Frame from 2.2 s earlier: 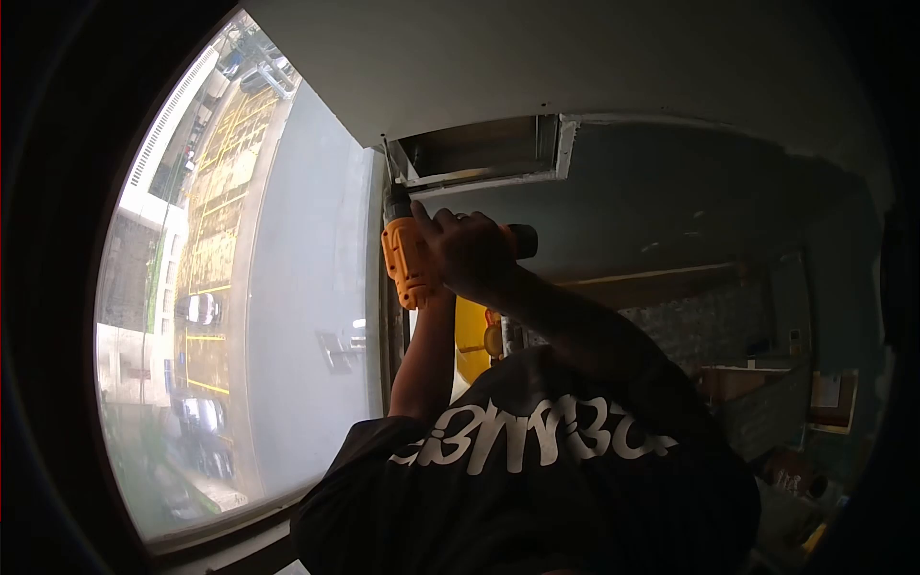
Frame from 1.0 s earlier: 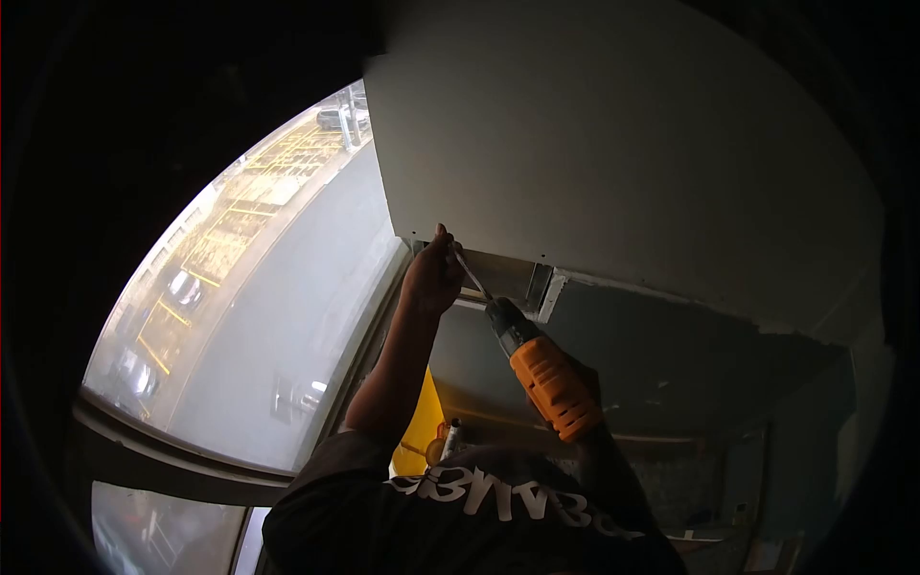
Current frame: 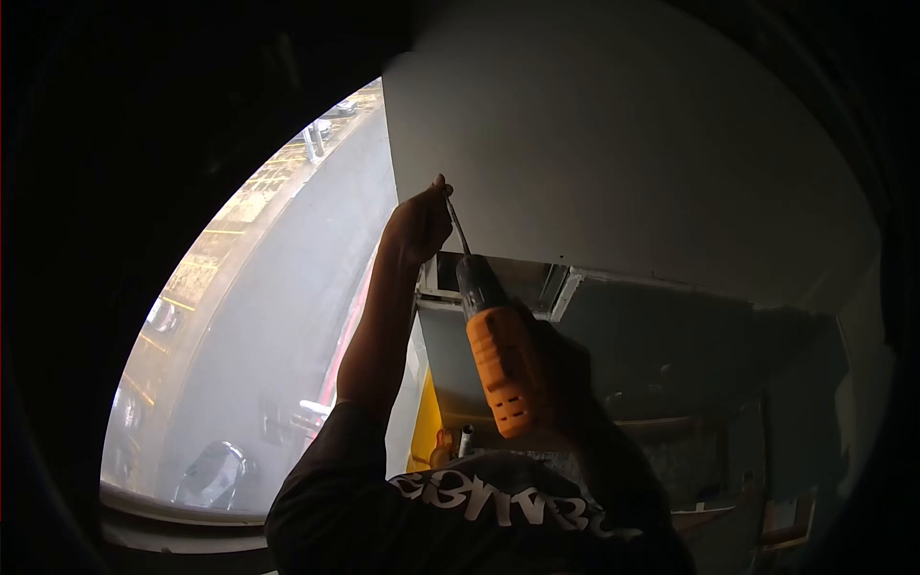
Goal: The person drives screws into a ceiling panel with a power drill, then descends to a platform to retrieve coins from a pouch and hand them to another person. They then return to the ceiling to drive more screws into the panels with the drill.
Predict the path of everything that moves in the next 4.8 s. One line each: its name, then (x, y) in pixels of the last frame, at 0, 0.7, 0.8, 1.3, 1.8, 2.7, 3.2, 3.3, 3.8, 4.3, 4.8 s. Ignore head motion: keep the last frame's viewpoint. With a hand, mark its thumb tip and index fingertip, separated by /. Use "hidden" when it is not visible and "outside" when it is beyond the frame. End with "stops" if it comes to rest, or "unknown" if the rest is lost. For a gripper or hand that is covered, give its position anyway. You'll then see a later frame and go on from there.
orange cordless drill: (503, 355) (436, 253) (441, 243) (431, 230) (416, 231) (409, 233) (411, 234) (409, 234) (527, 323) (646, 398) (678, 384)
small black screw: (444, 191) (434, 105) (433, 104) stops
small black screw: hidden hidden hidden hidden hidden hidden hidden hidden hidden (568, 266) (606, 250)
left hand: (436, 179)/(446, 189) (422, 110)/(445, 109) (422, 112)/(445, 113) (310, 285)/(358, 209) (392, 340)/(390, 268) (372, 316)/(377, 263) (362, 307)/(360, 274) (358, 309)/(360, 279) (455, 304)/(463, 287) (557, 261)/(563, 261) (598, 229)/(602, 237)
right hand: (499, 355)/(511, 311) (439, 283)/(460, 197) (438, 279)/(464, 193) (421, 268)/(451, 184) (409, 280)/(438, 194) (420, 252)/(448, 196) (431, 250)/(453, 196) (425, 248)/(448, 190) (526, 335)/(550, 269) (641, 392)/(646, 363) (670, 383)/(676, 351)

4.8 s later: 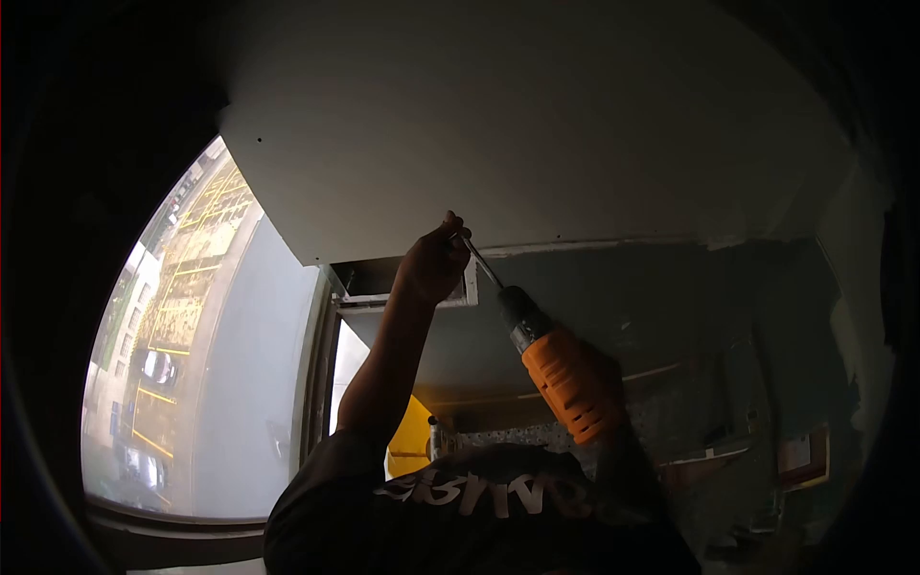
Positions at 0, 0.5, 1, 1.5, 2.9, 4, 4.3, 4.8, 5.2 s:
orange cordless drill: (563, 374) (587, 175) (534, 11) outside outside (426, 62) (556, 318) (567, 398) (524, 389)
small black screw: (460, 234) (455, 15) outside outside hidden outside stops
small black screw: hidden hidden hidden hidden hidden hidden hidden (424, 260) (444, 225)
left hand: (446, 214)/(451, 222) (419, 17)/(442, 5) outside outside (471, 302)/(478, 296) (455, 299)/(460, 299) (398, 238)/(409, 246) (410, 253)/(427, 256) (428, 204)/(437, 210)
right hand: (551, 373)/(557, 335) (545, 209)/(555, 168) (480, 69)/(480, 45) (479, 52)/(496, 50) (482, 29)/outside (433, 93)/(394, 14) (545, 303)/(547, 213) (558, 389)/(551, 341) (525, 364)/(524, 326)

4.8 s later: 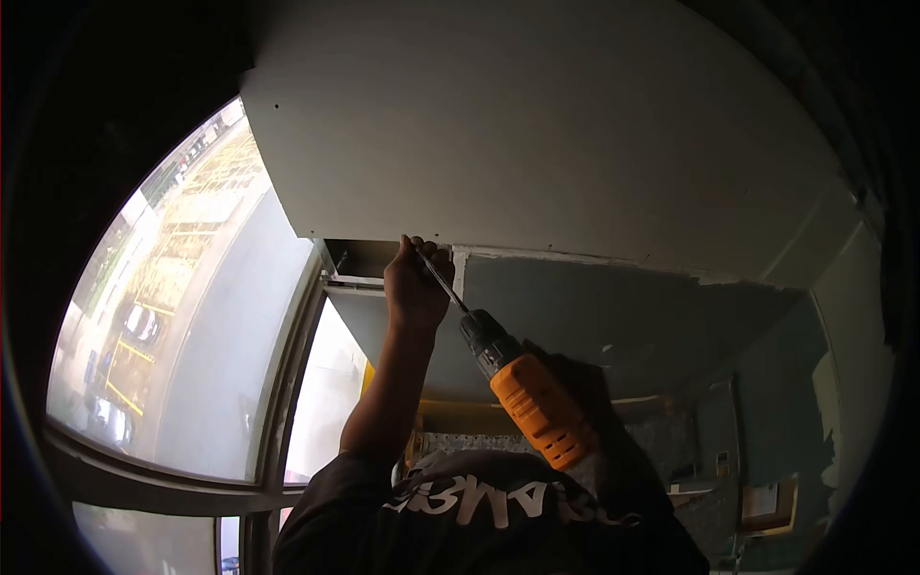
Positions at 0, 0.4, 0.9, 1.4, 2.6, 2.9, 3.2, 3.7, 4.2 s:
orange cordless drill: (535, 400) (493, 384) (485, 310) (459, 308) (447, 281) (426, 267) (488, 341) (501, 346) (338, 59)
small black screw: (415, 247) (441, 217) (458, 119) (459, 120) (445, 109) stops
small black screw: hidden hidden hidden hidden hidden hidden (354, 211) (330, 234) (271, 24)
left hand: (402, 235)/(418, 240) (427, 191)/(435, 197) (435, 116)/(456, 119) (374, 241)/(471, 220) (406, 254)/(411, 253) (384, 247)/(392, 245) (350, 212)/(357, 211) (314, 217)/(323, 221) (258, 24)/(272, 8)
right hand: (527, 390)/(526, 340) (498, 360)/(502, 321) (478, 295)/(504, 272) (484, 310)/(509, 297) (445, 277)/(464, 254) (434, 267)/(447, 213) (467, 335)/(463, 289) (494, 332)/(474, 300) (329, 108)/(317, 63)

